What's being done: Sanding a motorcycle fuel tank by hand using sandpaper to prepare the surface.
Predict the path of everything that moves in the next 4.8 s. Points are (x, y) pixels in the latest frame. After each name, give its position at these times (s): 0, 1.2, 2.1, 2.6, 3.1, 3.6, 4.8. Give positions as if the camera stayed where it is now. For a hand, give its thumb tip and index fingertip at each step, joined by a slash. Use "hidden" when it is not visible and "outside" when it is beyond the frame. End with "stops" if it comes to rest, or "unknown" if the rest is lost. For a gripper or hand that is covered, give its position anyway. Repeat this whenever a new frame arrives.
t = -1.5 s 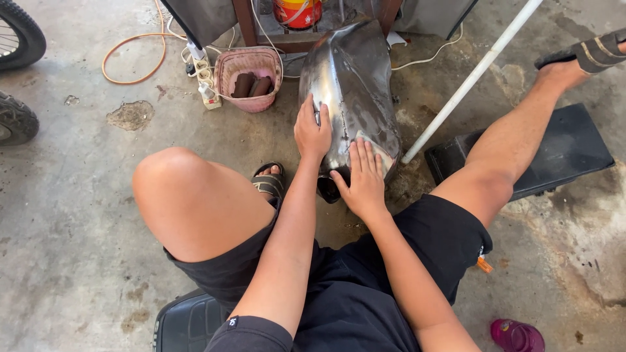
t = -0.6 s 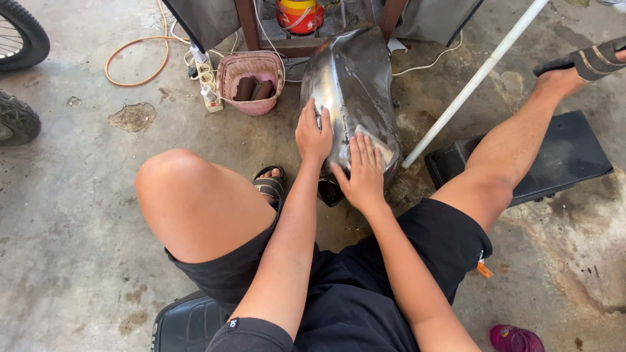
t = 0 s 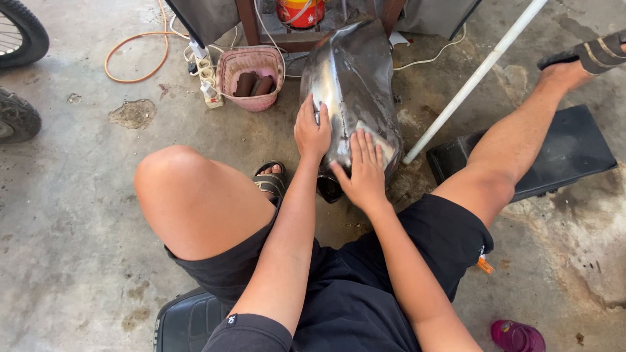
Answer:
folded grey sandpaper: (376, 145) (382, 144) (382, 131) (372, 124) (373, 117) (374, 121) (381, 140)
right hand: (331, 163)/(351, 135) (336, 175)/(359, 135) (332, 163)/(360, 122) (324, 158)/(348, 116) (323, 146)/(351, 108) (326, 150)/(352, 112) (353, 153)/(358, 129)

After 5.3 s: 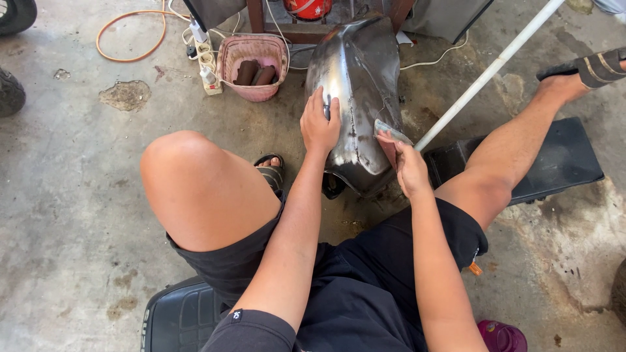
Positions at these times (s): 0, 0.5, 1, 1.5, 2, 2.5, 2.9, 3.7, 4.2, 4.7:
folded grey sandpaper: (391, 139) (389, 136) (387, 143) (386, 111) (391, 133) (390, 142) (385, 107) (396, 135) (391, 115) (393, 104)
right hand: (399, 144)/(381, 134) (391, 147)/(383, 136) (368, 155)/(372, 135) (363, 114)/(382, 97) (366, 135)/(389, 118) (365, 146)/(385, 128) (359, 107)/(380, 94) (372, 135)/(391, 121) (365, 116)/(384, 102) (373, 101)/(390, 93)

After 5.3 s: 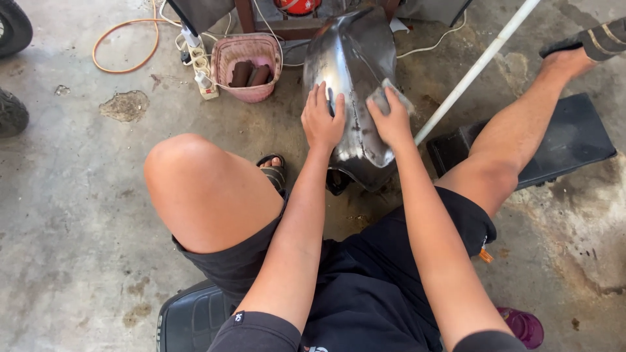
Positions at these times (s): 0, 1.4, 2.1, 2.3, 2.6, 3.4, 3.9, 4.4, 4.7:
folded grey sandpaper: (390, 102) (391, 112) (387, 94) (397, 123) (385, 92) (397, 119) (384, 99) (383, 93) (392, 105)
right hand: (368, 102)/(385, 90) (365, 114)/(383, 97) (364, 92)/(381, 79) (373, 123)/(390, 106) (361, 92)/(379, 78) (372, 122)/(389, 105) (360, 104)/(378, 88) (362, 95)/(379, 81) (369, 107)/(386, 94)

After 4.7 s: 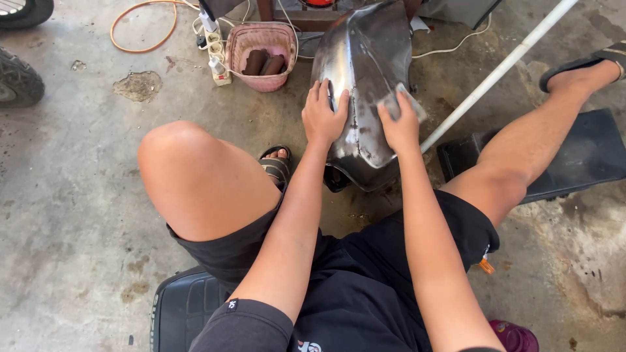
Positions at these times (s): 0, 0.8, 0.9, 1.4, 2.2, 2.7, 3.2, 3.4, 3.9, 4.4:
folded grey sandpaper: (402, 106) (394, 102) (402, 123) (399, 120) (389, 94) (393, 106) (396, 115) (391, 94) (387, 95) (394, 114)
right hand: (378, 106)/(397, 94) (369, 108)/(390, 93) (376, 127)/(397, 112) (375, 123)/(395, 107) (365, 96)/(385, 81) (369, 107)/(388, 93) (371, 118)/(389, 103) (365, 95)/(384, 82) (362, 96)/(380, 82) (368, 116)/(385, 101)

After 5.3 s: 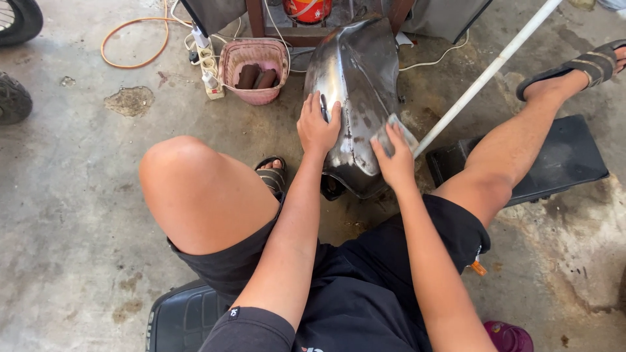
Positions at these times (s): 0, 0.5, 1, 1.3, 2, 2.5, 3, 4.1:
folded grey sandpaper: (394, 136) (390, 119) (388, 110) (388, 116) (384, 102) (384, 99) (383, 104) (379, 94)
right hand: (371, 138)/(387, 125) (367, 119)/(381, 106) (365, 111)/(379, 97) (365, 119)/(379, 105) (362, 103)/(375, 91) (362, 100)/(375, 87) (362, 104)/(376, 92) (356, 91)/(371, 80)

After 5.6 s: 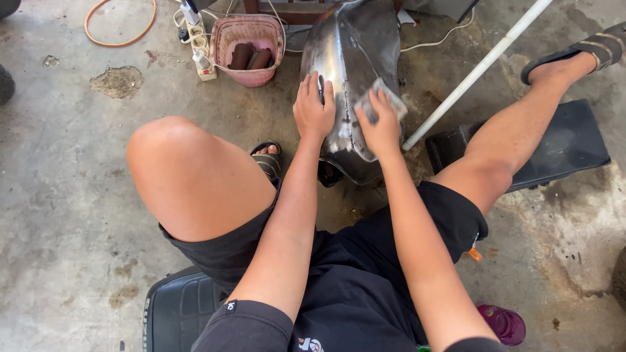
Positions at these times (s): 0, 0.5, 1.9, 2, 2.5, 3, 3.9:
folded grey sandpaper: (380, 104) (381, 116) (381, 120) (380, 124) (383, 116) (377, 123) (380, 117)
right hand: (357, 106)/(369, 89) (356, 118)/(370, 101) (356, 121)/(372, 106) (355, 126)/(372, 110) (361, 113)/(379, 101) (354, 122)/(373, 107) (357, 114)/(378, 102)

